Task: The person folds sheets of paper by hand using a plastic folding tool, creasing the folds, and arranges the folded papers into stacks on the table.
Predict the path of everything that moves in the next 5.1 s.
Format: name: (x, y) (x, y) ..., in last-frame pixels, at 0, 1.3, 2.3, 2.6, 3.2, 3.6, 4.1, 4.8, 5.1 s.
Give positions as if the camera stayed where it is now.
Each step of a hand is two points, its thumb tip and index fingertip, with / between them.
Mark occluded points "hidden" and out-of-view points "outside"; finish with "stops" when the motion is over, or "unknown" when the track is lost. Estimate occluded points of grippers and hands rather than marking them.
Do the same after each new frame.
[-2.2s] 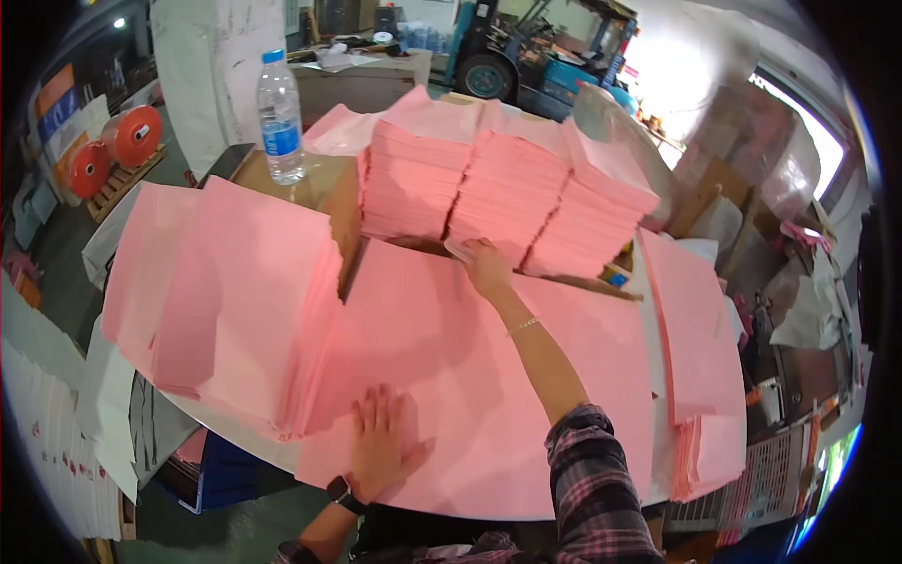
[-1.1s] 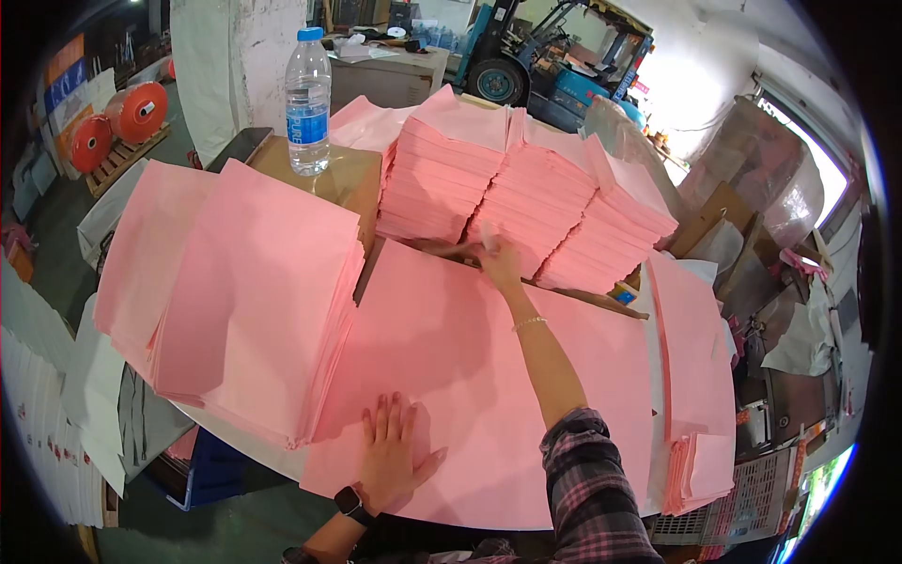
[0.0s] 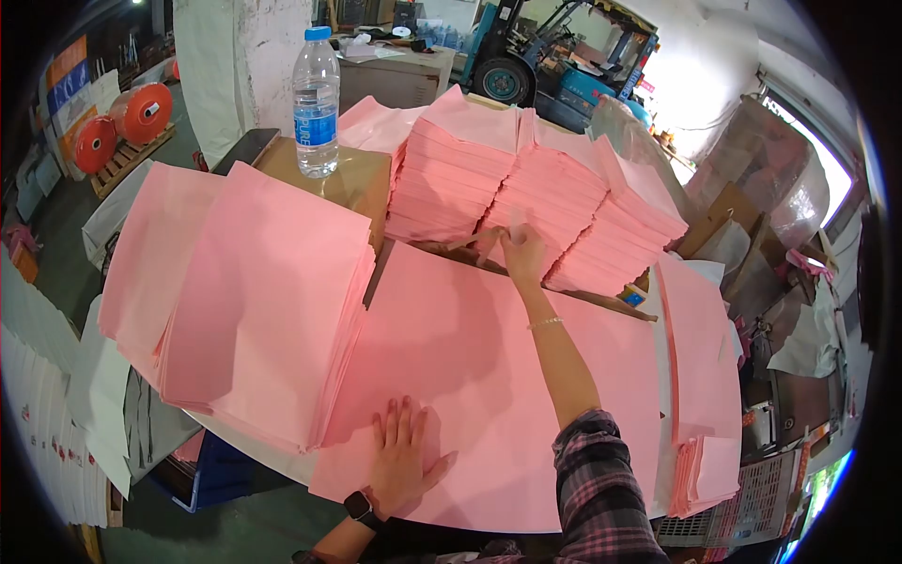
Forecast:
white plastic folding tool: (517, 226) hidden (586, 493) (618, 508) (679, 533) (661, 550) (653, 547) (647, 539) (643, 508)
thin brown strip: (474, 238) hidden (140, 394) (157, 403) hidden hidden hidden hidden hidden
pink paper sheet: (493, 389) (493, 389) (493, 389) (493, 389) (493, 389) (493, 389) (493, 389) (493, 389) (530, 406)
right hand: (501, 235)/(511, 238) (468, 422)/(470, 416) (545, 494)/(542, 484) (589, 500)/(588, 489) (672, 524)/(669, 517) (656, 544)/(656, 534) (648, 543)/(647, 533) (642, 536)/(642, 530) (643, 515)/(652, 510)

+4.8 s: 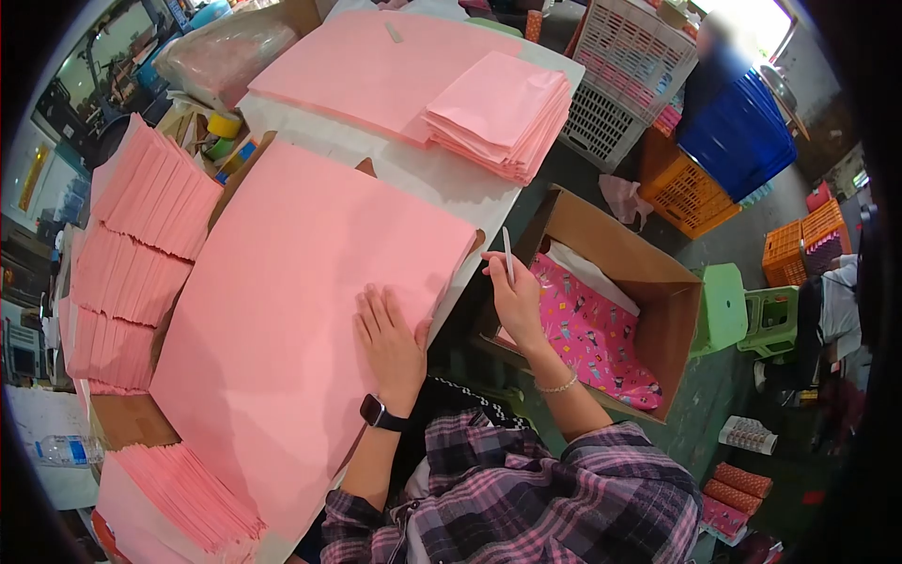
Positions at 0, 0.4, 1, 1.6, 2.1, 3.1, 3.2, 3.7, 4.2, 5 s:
white plastic folding tool: (507, 254) (448, 247) (442, 255) (479, 242) (429, 245) hidden hidden hidden hidden hidden
pink paper sheet: (296, 313) (298, 314) (301, 307) (301, 308) (309, 309) (297, 323) (295, 326) (295, 333) (295, 336) (310, 365)
left hand: (423, 321)/(386, 288) (447, 306)/(414, 264) (436, 301)/(406, 272) (436, 298)/(409, 262) (386, 313)/(352, 274) (247, 485)/(228, 477) (245, 483)/(225, 477) (249, 479)/(227, 470) (248, 475)/(228, 468) (236, 466)/(222, 472)
right hand: (493, 263)/(489, 255) (458, 251)/(462, 232) (455, 261)/(458, 237) (451, 241)/(457, 229) (423, 255)/(438, 246) (297, 503)/(284, 500) (294, 506)/(281, 501) (293, 518)/(278, 512) (294, 521)/(275, 514) (214, 316)/(207, 317)

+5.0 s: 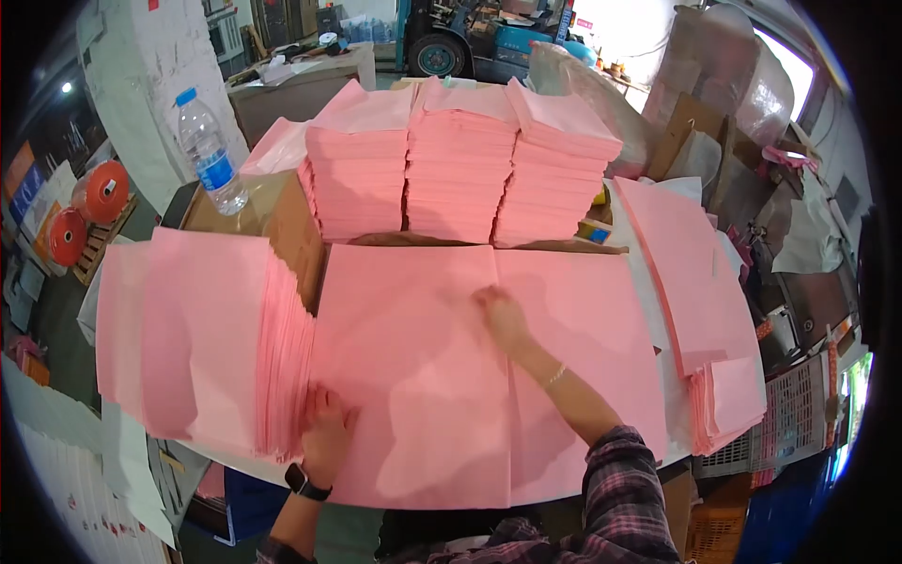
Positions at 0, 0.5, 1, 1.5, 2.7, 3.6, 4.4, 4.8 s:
white plastic folding tool: hidden (504, 425) (512, 507) (525, 523) (586, 409) (584, 404) (528, 444) (520, 439)
pink paper sheet: (416, 374) (418, 377) (427, 402) (430, 411) (471, 388) (482, 387) (503, 393) (511, 393)
left hand: (355, 409)/(329, 391) (350, 412)/(326, 383) (354, 404)/(328, 393) (376, 436)/(375, 401) (369, 420)/(368, 417) (487, 419)/(490, 404) (497, 453)/(492, 399) (521, 420)/(489, 406)
right hand: (485, 307)/(477, 299) (532, 429)/(522, 422) (522, 506)/(524, 484) (534, 516)/(526, 508) (559, 430)/(558, 429) (558, 426)/(560, 432) (543, 446)/(543, 446) (518, 464)/(525, 464)

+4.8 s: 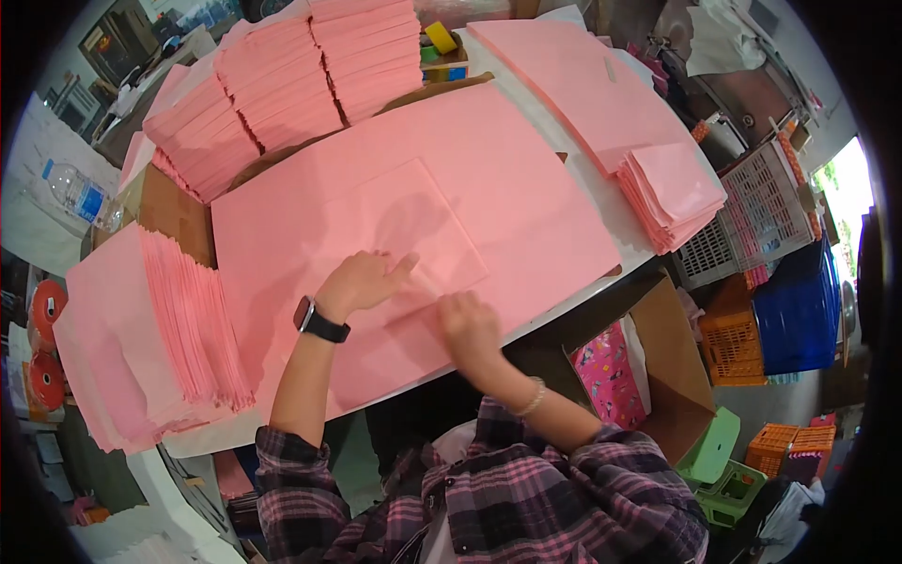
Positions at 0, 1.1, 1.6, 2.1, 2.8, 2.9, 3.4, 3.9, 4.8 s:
white plastic folding tool: (428, 286) (449, 313) (457, 249) (507, 228) (501, 232) (502, 231) (502, 229) (498, 235) (388, 352)
pink paper sheet: (395, 243) (368, 278) (428, 310) (405, 263) (410, 266) stops
left hand: (413, 264)/(387, 267) (423, 313)/(383, 266) (386, 386)/(389, 365) (348, 318)/(351, 338) (364, 330)/(349, 335) (360, 335)/(339, 328) (362, 333)/(326, 282) (366, 335)/(331, 276) (366, 358)/(335, 274)
right hand: (441, 314)/(448, 311) (472, 303)/(472, 292) (454, 303)/(445, 301) (489, 244)/(491, 252) (489, 266)/(495, 266) (489, 266)/(495, 267) (489, 267)/(496, 267) (496, 240)/(505, 235) (389, 355)/(392, 352)

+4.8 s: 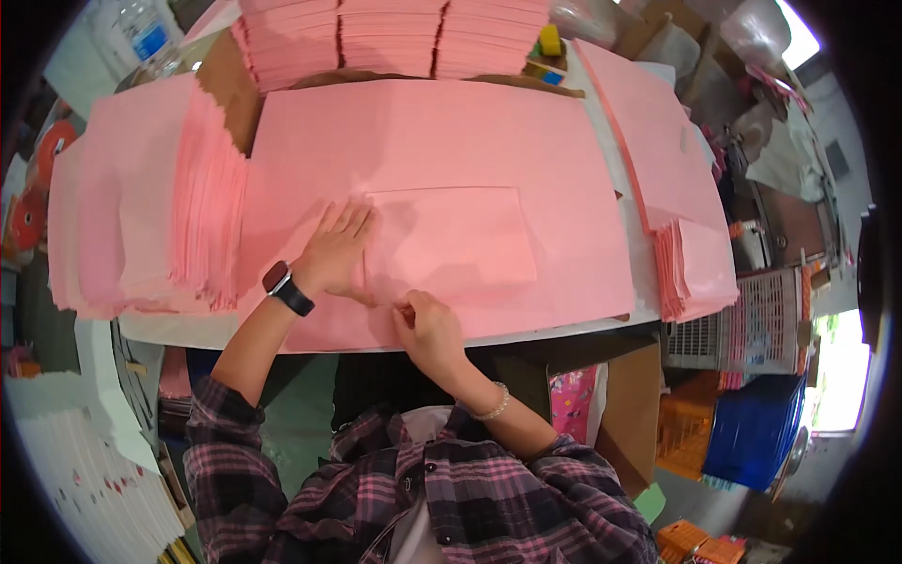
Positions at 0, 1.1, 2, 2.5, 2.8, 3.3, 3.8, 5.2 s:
white plastic folding tool: (399, 307) (431, 337) (461, 330) (463, 337) (514, 326) (653, 350) (639, 342) (603, 312)
pink paper sheet: (448, 240) (391, 250) (138, 182) stops
pink paper sheet: (430, 155) (430, 155) (430, 155) (430, 155) (430, 155) (430, 155) (430, 155) (575, 223)
left hand: (372, 305)/(375, 210) (352, 288)/(343, 282) (85, 170)/(73, 162) (90, 174)/(84, 157) (86, 158)/(71, 133) (568, 334)/(586, 296) (580, 324)/(591, 279) (583, 324)/(590, 283)
right hand: (399, 311)/(403, 308) (414, 346)/(408, 319) (450, 339)/(453, 331) (449, 346)/(455, 333) (502, 333)/(503, 321) (645, 342)/(644, 335) (633, 337)/(629, 332) (608, 315)/(625, 299)

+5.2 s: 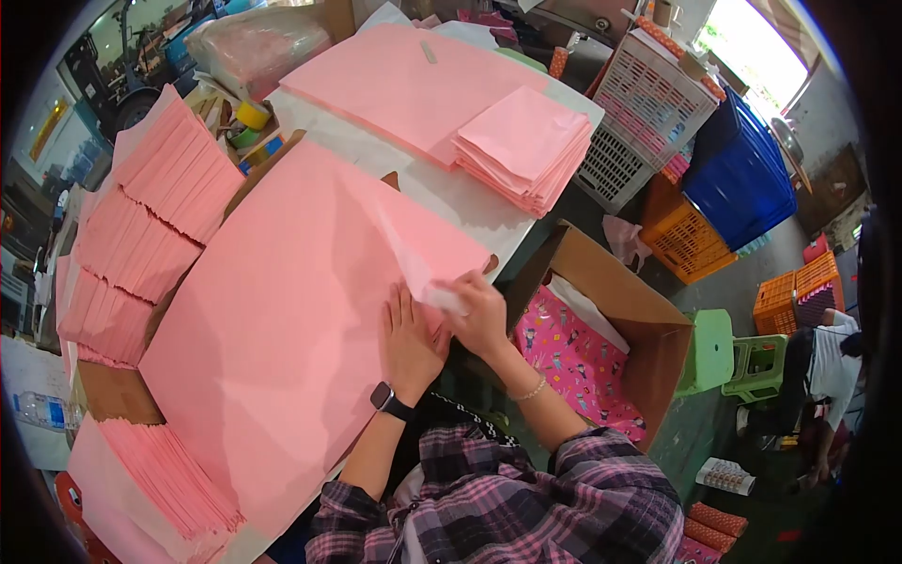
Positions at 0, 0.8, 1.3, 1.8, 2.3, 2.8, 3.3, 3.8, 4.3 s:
white plastic folding tool: (445, 299) (452, 280) (495, 261) (372, 343) (309, 474) (297, 523) (279, 527) stops
pink paper sheet: (293, 313) (291, 312) (301, 307) (291, 324) (297, 299) (292, 334) (290, 337) (288, 343) (286, 345)
left hand: (444, 321)/(413, 288) (442, 321)/(415, 291) (445, 323)/(437, 285) (308, 376)/(286, 348) (236, 464)/(207, 456) (223, 464)/(201, 457) (230, 458)/(207, 446) (226, 468)/(205, 453) (224, 464)/(202, 450)
right hand: (454, 294)/(453, 269) (459, 282)/(467, 253) (479, 258)/(469, 272) (383, 330)/(379, 323) (310, 456)/(301, 453) (295, 502)/(284, 498) (280, 511)/(267, 504) stops

